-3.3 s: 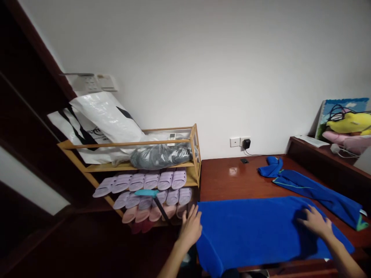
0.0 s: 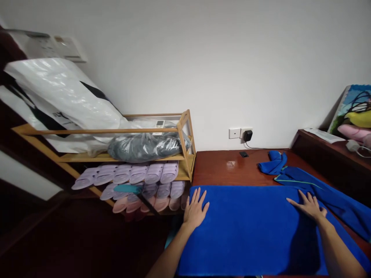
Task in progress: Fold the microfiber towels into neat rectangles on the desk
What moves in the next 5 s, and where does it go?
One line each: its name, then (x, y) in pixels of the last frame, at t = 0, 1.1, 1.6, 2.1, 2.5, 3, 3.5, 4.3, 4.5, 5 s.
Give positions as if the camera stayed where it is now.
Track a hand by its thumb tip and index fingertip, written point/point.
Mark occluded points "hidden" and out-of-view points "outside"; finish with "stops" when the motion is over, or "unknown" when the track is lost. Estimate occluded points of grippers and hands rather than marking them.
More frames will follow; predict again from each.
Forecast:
plain blue microfiber towel: (261, 228) (250, 219) (254, 224) (242, 215) (238, 204) (235, 218) outside (226, 230) (226, 229) (223, 227)
left hand: (207, 203)/(206, 191) (250, 184)/(247, 180) (241, 166)/(238, 168) (203, 161)/(205, 153) (194, 161)/(193, 154) (171, 170)/(167, 170) (111, 237)/(111, 230) (199, 185)/(198, 182) (200, 185)/(199, 181) (216, 196)/(218, 185)
right hand: (289, 199)/(300, 191) (271, 254)/(268, 274) (316, 256)/(313, 257) (322, 196)/(316, 182) (315, 180)/(309, 170) (337, 198)/(327, 186) outside/(366, 238) (252, 185)/(255, 192) (249, 184)/(250, 189) (226, 192)/(226, 183)

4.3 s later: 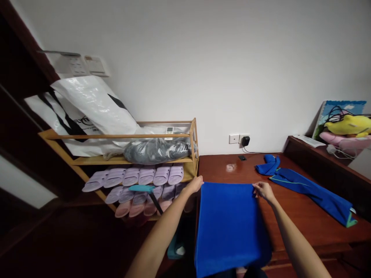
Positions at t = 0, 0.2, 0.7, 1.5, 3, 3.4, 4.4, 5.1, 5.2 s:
plain blue microfiber towel: (231, 222) (230, 222) (228, 220) (230, 221) (228, 208) (227, 202) (219, 172) stops
left hand: (206, 183)/(205, 181) (206, 184)/(204, 181) (220, 193)/(222, 184) (217, 213)/(213, 199) (221, 229)/(219, 212) (218, 228)/(219, 211) (213, 191)/(213, 181) (213, 201)/(213, 191) (213, 201)/(213, 190)
right hand: (251, 182)/(254, 189) (249, 183)/(250, 187) (229, 189)/(229, 182) (234, 217)/(238, 201) (238, 230)/(238, 211) (231, 229)/(236, 212) (234, 185)/(235, 179) (277, 190)/(278, 188) (282, 195)/(281, 194)

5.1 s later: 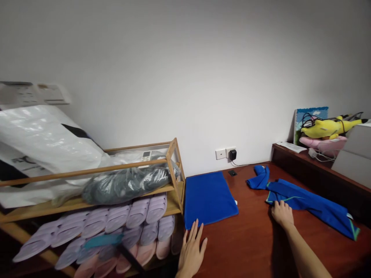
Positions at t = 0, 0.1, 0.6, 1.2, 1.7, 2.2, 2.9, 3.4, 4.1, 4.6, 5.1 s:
blue towel with green trim: (310, 205) (314, 210) (296, 254) (263, 277) outside outside outside outside outside outside (246, 271)
left hand: (204, 240)/(203, 224) (204, 240)/(203, 224) (217, 270)/(225, 245) (241, 273)/(240, 250) outside outside/(263, 264) outside outside/(236, 257) outside outside/(178, 267) unknown
right hand: (274, 207)/(275, 204) (280, 214)/(279, 212) (269, 259)/(261, 251) outside/(259, 265) (285, 263)/(273, 257) (265, 257)/(259, 244) (269, 270)/(259, 251) (247, 260)/(243, 239) (280, 255)/(276, 233) (290, 238)/(289, 228) (290, 226)/(288, 224)

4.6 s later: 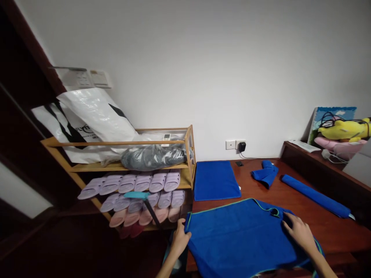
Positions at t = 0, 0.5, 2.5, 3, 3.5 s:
blue towel with green trim: (243, 237) (240, 237) (243, 218) (244, 216) (248, 229)
right hand: (284, 221)/(284, 213) (285, 211)/(284, 211) (285, 187)/(289, 190) (268, 206)/(270, 200) (258, 230)/(261, 216)

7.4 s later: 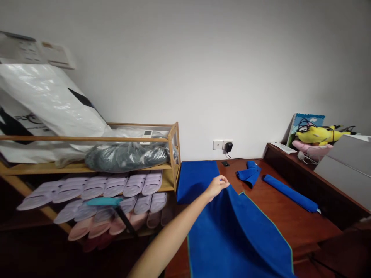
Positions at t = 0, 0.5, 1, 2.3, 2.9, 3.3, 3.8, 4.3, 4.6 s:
blue towel with green trim: (238, 236) (253, 257) (226, 238) (226, 243) (226, 258) outside (214, 241) (211, 224) (209, 223)
left hand: (230, 183)/(228, 183) (201, 190)/(202, 184) (168, 191)/(171, 183) (151, 204)/(157, 192) (134, 212)/(137, 210) (130, 222)/(131, 218) (178, 198)/(174, 201) (178, 191)/(179, 193) (186, 195)/(190, 188)

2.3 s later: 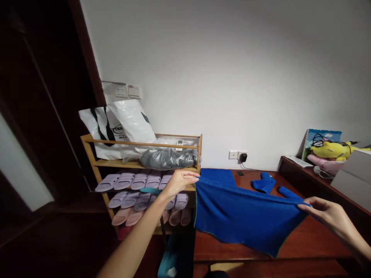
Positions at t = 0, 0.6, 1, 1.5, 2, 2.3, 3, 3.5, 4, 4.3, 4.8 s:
blue towel with green trim: (245, 215) (245, 217) (243, 230) (233, 229) (228, 220) (227, 220) (228, 221) (227, 223) (230, 228) (230, 227) (231, 232)
left hand: (200, 180)/(200, 177) (194, 182)/(193, 183) (192, 186)/(190, 187) (203, 192)/(200, 194) (201, 189)/(201, 191) (208, 193)/(210, 188) (210, 204)/(210, 193) (207, 219)/(206, 206) (207, 229)/(207, 214) (215, 229)/(214, 214) (213, 240)/(213, 223)
right hand: (300, 207)/(302, 207) (308, 210)/(313, 209) (304, 209)/(309, 209) (264, 198)/(269, 202) (253, 194)/(257, 199) (242, 195)/(243, 193) (244, 206)/(247, 197) (245, 222)/(248, 210) (249, 230)/(250, 218) (247, 234)/(249, 218) (250, 246)/(252, 227)

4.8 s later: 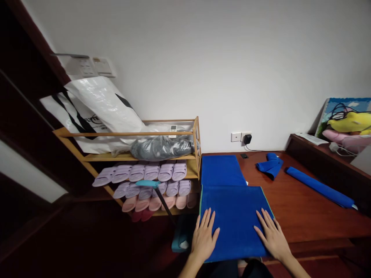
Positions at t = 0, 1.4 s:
plain blue microfiber towel: (222, 171) (225, 186)
blue towel with green trim: (237, 220) (234, 231)
left hand: (217, 230)/(216, 213) (211, 215)/(211, 203)
right hand: (257, 232)/(258, 213) (259, 220)/(258, 206)

